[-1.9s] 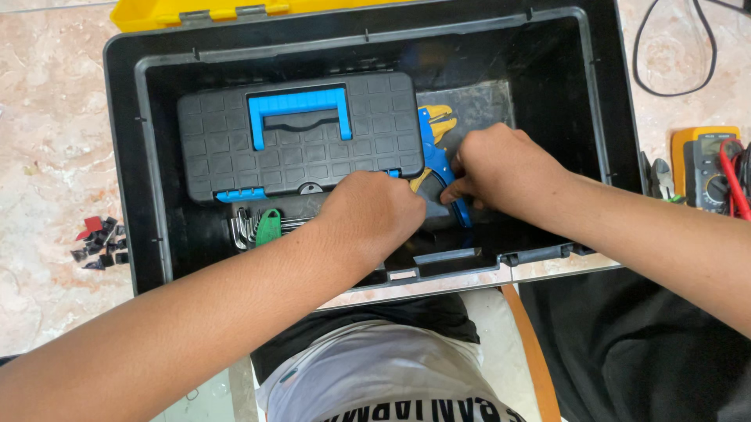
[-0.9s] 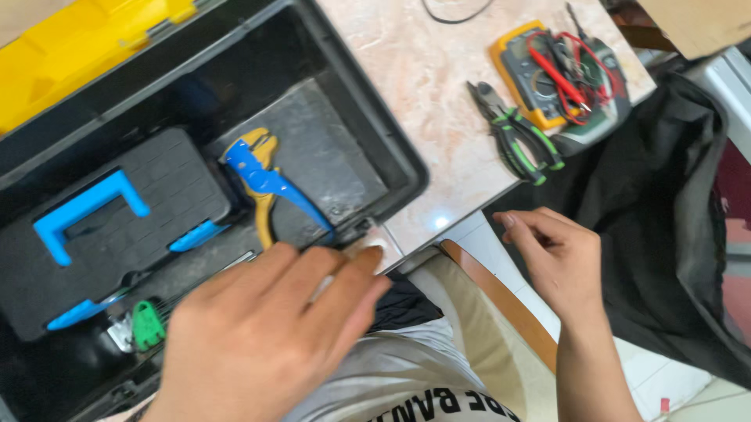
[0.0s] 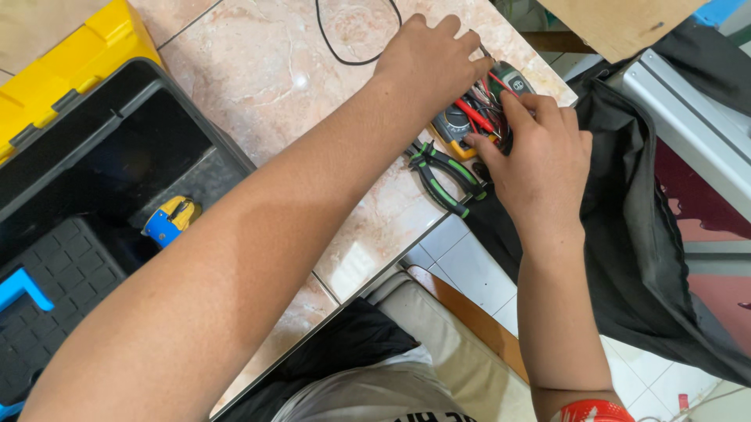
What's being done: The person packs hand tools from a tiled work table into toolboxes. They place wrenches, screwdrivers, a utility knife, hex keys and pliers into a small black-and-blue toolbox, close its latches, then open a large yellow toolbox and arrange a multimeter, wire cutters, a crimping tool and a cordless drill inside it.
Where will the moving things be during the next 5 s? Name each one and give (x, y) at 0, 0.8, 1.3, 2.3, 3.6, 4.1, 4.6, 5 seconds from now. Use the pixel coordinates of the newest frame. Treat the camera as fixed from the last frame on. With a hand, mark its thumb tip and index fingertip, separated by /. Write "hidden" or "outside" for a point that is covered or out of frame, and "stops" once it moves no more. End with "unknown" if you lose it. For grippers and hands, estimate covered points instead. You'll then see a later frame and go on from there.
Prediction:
red and black test lead bundle: (483, 108) (495, 86) (343, 78) (180, 157) (186, 155) (184, 166) (183, 177) (183, 177)
left hand: (455, 79)/(485, 59) (460, 52)/(460, 51) (163, 98)/(161, 94) (133, 214)/(120, 213) (139, 220)/(135, 219) (310, 70)/(294, 62) (419, 65)/(420, 55) (414, 79)/(414, 68)
right hand: (472, 143)/(505, 92) (511, 112)/(511, 87) (307, 159)/(276, 76) (160, 173)/(157, 159) (146, 178)/(120, 169) (527, 143)/(537, 127) (483, 168)/(509, 136) (479, 163)/(500, 129)

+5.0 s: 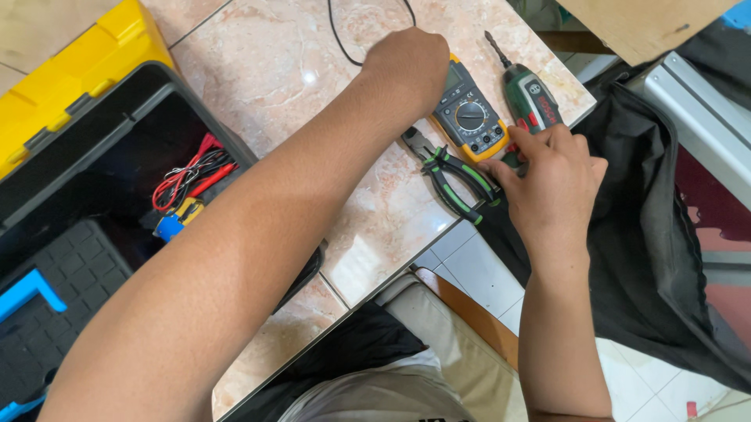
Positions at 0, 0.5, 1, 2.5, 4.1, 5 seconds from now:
yellow and grey multimeter: (465, 109) (414, 87) (91, 228) (264, 227) (275, 219) (275, 219)
right hand: (487, 167)/(509, 133) (433, 165)/(480, 113) (160, 216)/(57, 105) (244, 171)/(246, 167) (457, 222)/(497, 185) (449, 219)/(483, 182)

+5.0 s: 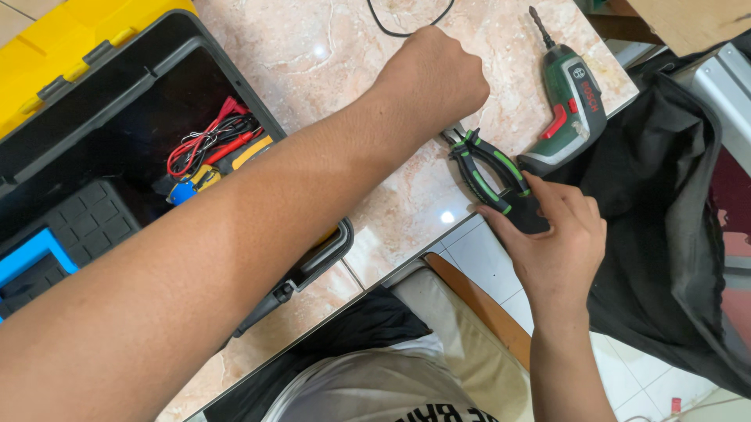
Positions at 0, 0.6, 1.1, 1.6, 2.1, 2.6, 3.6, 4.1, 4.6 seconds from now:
green and black wire cutters: (478, 158) (299, 141) (196, 222) (234, 231) (220, 249) (227, 259) stops
green and black long-nose pliers: hidden hidden (354, 170) (354, 170) (354, 170) (354, 170) (470, 163) (345, 86) (184, 199)
right hand: (483, 210)/(527, 176) (379, 178)/(363, 147) (217, 233)/(236, 216) (237, 239)/(270, 240) (231, 254)/(263, 248) (450, 124)/(448, 96) (471, 223)/(500, 193) (380, 114)/(380, 72) (173, 234)/(144, 192)

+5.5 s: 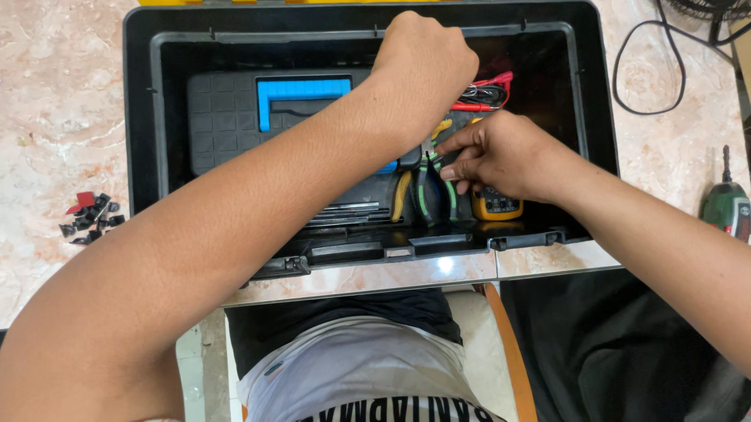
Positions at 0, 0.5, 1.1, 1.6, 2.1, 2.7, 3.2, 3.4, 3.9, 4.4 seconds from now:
green and black long-nose pliers: (437, 164) (438, 172) (455, 162) (455, 162) (455, 162) (455, 162) (455, 162) (455, 162) (455, 162) hidden
green Bosch cordless drill: (728, 213) (728, 213) (728, 213) (728, 213) (738, 267) outside (535, 122) (517, 131) (526, 142) (530, 144)
left hand: (422, 95)/(426, 85) (422, 98)/(424, 87) (731, 94)/(707, 67) outside outside unknown
right hand: (443, 176)/(435, 160) (448, 165)/(449, 145) outside (738, 308)/outside (721, 304)/(733, 292) outside (543, 112)/(542, 87) (519, 114)/(541, 103) (525, 129)/(551, 143) (535, 142)/(558, 144)

